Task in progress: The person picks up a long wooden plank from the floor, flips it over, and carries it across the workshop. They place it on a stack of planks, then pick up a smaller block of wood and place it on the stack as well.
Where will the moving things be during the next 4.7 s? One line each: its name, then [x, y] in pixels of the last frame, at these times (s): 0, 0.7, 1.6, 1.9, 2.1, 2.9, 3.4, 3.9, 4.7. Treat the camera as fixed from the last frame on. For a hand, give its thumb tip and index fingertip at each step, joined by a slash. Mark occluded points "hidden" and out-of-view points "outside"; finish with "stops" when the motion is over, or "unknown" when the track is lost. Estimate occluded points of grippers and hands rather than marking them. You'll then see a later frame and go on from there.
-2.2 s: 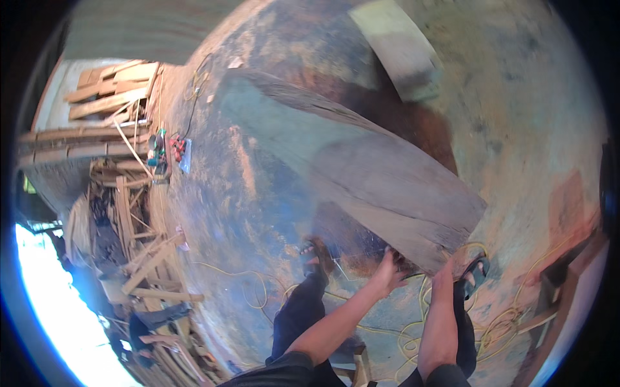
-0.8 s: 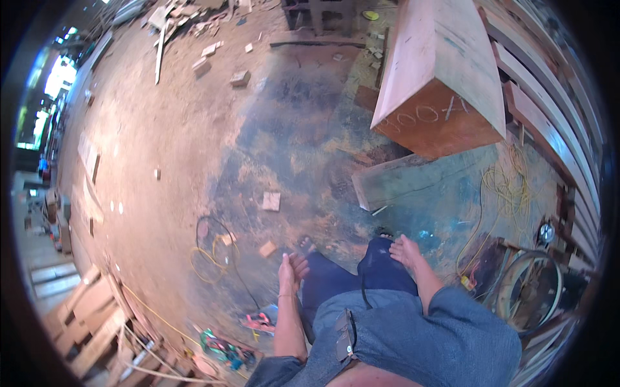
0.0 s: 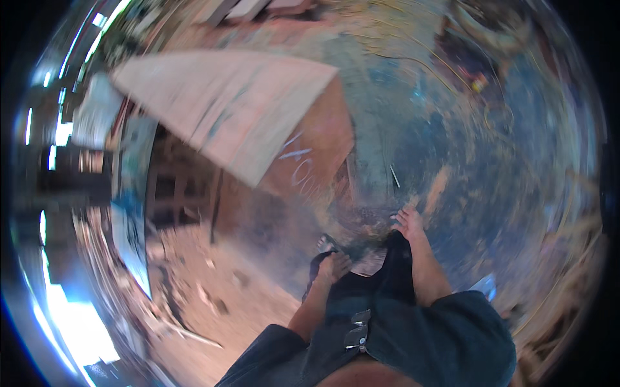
thick gray wooden block: [347, 164] [353, 143] [385, 146] [330, 167] [316, 150] [343, 120] [344, 105] stops
left hand: [331, 253]/[345, 251] [335, 188]/[341, 189] [343, 198]/[350, 193] [289, 189]/[296, 182] [266, 184]/[268, 178] [289, 207]/[283, 199] [426, 218]/[421, 207] [422, 96]/[418, 102] [393, 78]/[399, 78]
right hand: [410, 204]/[402, 208] [398, 189]/[394, 189] [389, 180]/[389, 177] [345, 186]/[340, 181] [321, 183]/[327, 178] [381, 170]/[380, 170] [442, 218]/[435, 224] [455, 106]/[451, 121] [390, 46]/[397, 61]

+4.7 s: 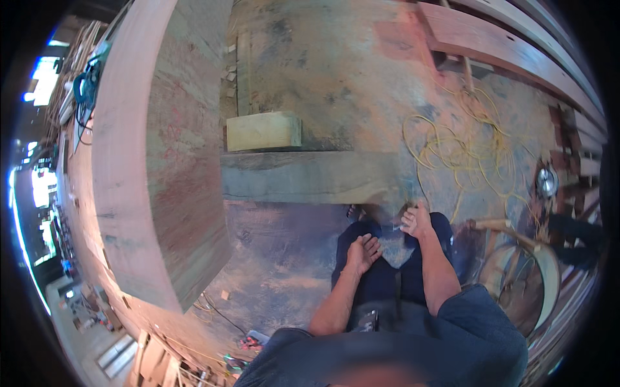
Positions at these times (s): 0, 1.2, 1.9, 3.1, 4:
thick gray wooden block: [310, 177] [315, 151] [291, 166] [291, 166] [293, 181]
left hand: [358, 235]/[368, 235] [366, 152]/[375, 144] [309, 336]/[315, 327] [162, 237]/[175, 238] [245, 199]/[258, 213]
right hand: [420, 198]/[406, 208] [405, 115]/[398, 130] [350, 190]/[354, 201] [245, 275]/[248, 277] [253, 210]/[261, 212]

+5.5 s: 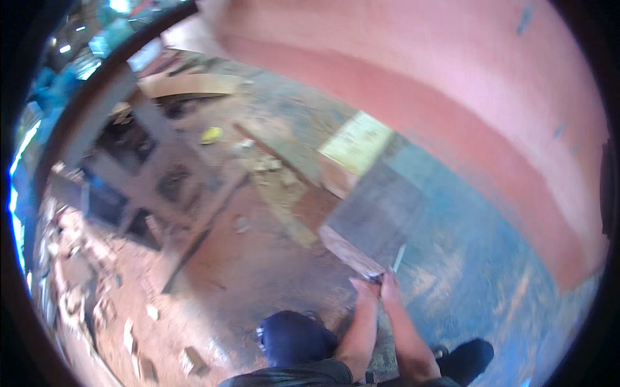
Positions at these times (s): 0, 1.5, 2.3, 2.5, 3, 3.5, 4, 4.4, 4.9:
thick gray wooden block: [383, 203] [452, 96] stops
long reddish wooden beam: [436, 87] outside outside outside outside outside outside outside outside
right hand: [386, 270]/[382, 270] [587, 290]/[578, 301] unknown

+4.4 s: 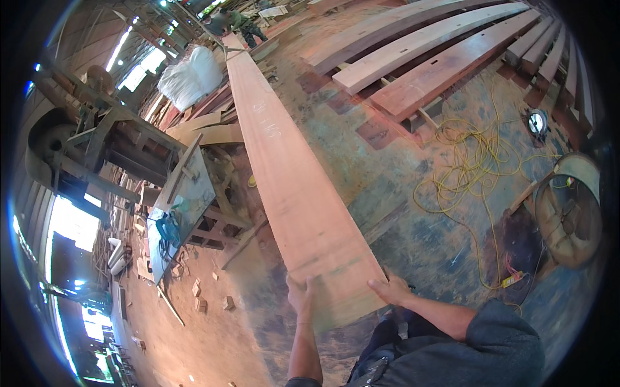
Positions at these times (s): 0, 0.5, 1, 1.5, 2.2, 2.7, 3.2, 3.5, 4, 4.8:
long reddish wooden beam: [279, 155] [279, 158] [273, 160] [264, 169] [260, 166] [258, 166] [257, 163] [256, 165] stops
left hand: [311, 277]/[290, 273] [311, 276]/[291, 273] [284, 286]/[271, 291] [275, 290]/[274, 303] [277, 297]/[274, 310] [278, 296]/[273, 309] [280, 290]/[270, 304] [281, 293]/[273, 306] stops
right hand: [370, 283]/[388, 267] [369, 282]/[388, 265] [424, 232]/[430, 225] [389, 166]/[393, 157] [260, 187]/[238, 185] [319, 161]/[312, 155] [428, 184]/[432, 180] [434, 191]/[440, 188] [432, 191]/[438, 188] [432, 196]/[440, 197]

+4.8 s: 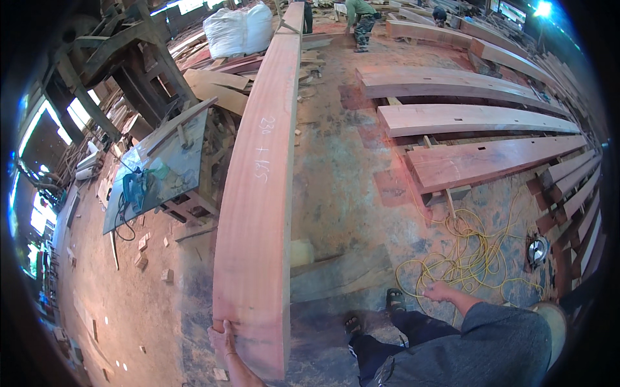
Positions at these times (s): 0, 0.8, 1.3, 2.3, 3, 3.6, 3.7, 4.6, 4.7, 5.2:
long reddish wooden beam: [260, 174] [258, 175] [251, 241] [256, 221] [258, 250] [259, 191] [259, 191] [263, 226] [262, 255] [267, 273]
left hand: [226, 322]/[213, 327] [225, 318]/[210, 327] [225, 318]/[213, 327] [227, 317]/[216, 326] [230, 316]/[216, 324] [222, 324]/[220, 321] [226, 325]/[226, 319] [234, 331]/[233, 318] [235, 335]/[233, 320] [242, 336]/[241, 326]
right hand: [421, 295]/[427, 297] [551, 184]/[553, 172] [525, 234]/[526, 224] [444, 284]/[442, 268] [444, 313]/[445, 303] [386, 350]/[383, 331] [415, 334]/[414, 310] [322, 375]/[333, 368] [300, 378]/[308, 372] [305, 367]/[315, 365]

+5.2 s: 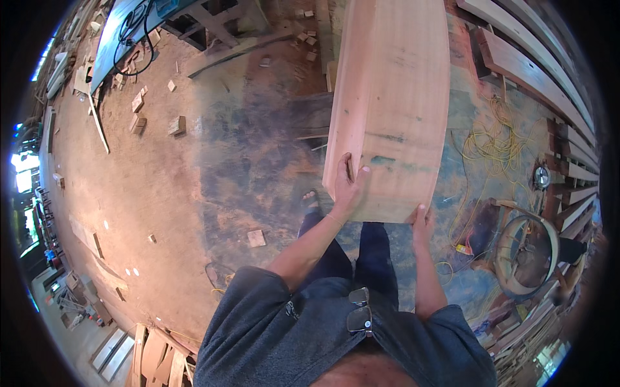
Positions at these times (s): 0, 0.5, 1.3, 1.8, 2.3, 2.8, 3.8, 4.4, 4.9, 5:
long reddish wooden beam: [395, 82] [398, 80] [399, 53] [415, 6] [405, 54] [404, 82] [401, 17] [403, 33] [404, 22] [404, 19]
left hand: [364, 168]/[350, 154] [365, 165]/[352, 155] [366, 173]/[350, 154] [354, 158]/[344, 149] [356, 152]/[350, 144] [359, 156]/[351, 148] [336, 150]/[338, 154] [349, 154]/[337, 153] [345, 150]/[331, 150] [344, 148]/[328, 149]
right hand: [423, 206]/[422, 205] [423, 203]/[417, 206] [421, 212]/[415, 209] [417, 215]/[413, 204] [421, 214]/[417, 197] [427, 221]/[423, 203] [413, 206]/[407, 207] [417, 205]/[409, 203] [411, 201]/[406, 202] [409, 200]/[404, 201]

